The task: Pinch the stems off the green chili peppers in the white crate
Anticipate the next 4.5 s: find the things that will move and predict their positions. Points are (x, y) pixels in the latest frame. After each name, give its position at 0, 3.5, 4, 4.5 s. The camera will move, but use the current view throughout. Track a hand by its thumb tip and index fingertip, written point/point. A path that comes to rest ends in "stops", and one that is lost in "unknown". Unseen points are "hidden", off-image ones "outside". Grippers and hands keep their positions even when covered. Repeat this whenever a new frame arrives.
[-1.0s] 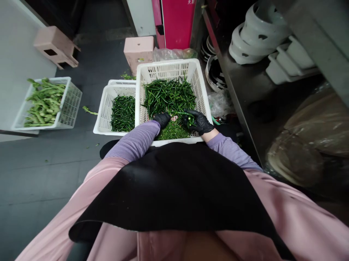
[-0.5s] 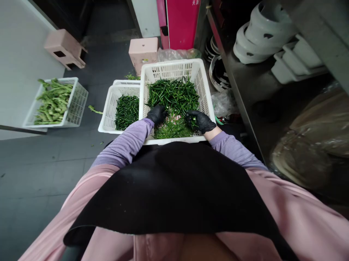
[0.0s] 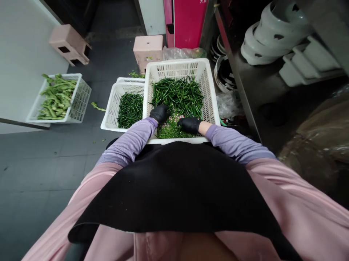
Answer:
bunch of green chili peppers: (183, 125) (195, 121) (193, 120) (189, 126)
left hand: (168, 113)/(168, 112) (174, 117)/(172, 116) (175, 113)/(173, 112) (187, 122)/(178, 125)
right hand: (174, 130)/(176, 127) (194, 115)/(191, 115) (194, 120)/(187, 115) (187, 124)/(182, 121)

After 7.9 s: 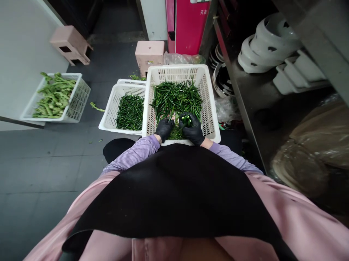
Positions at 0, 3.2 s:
left hand: (174, 120)/(174, 125) (166, 133)/(168, 134)

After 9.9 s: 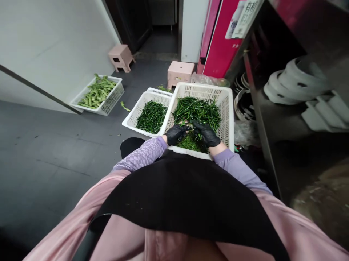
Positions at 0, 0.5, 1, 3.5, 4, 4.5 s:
left hand: (191, 125)/(189, 132) (194, 131)/(189, 131) (198, 133)/(194, 130) unknown
right hand: (189, 122)/(191, 125) (191, 121)/(194, 127) (187, 123)/(192, 127) (193, 142)/(193, 140) (193, 134)/(200, 136) unknown

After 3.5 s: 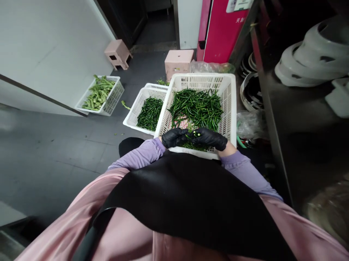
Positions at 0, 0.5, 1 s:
right hand: (189, 141)/(190, 137) (191, 131)/(198, 133) unknown

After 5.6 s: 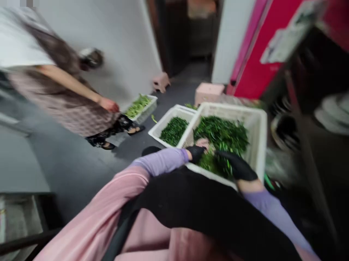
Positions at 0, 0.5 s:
bunch of green chili peppers: (225, 165) (232, 156)
left hand: (212, 153)/(211, 152) (201, 131)/(200, 128)
right hand: (224, 141)/(222, 141) (231, 141)/(229, 144)

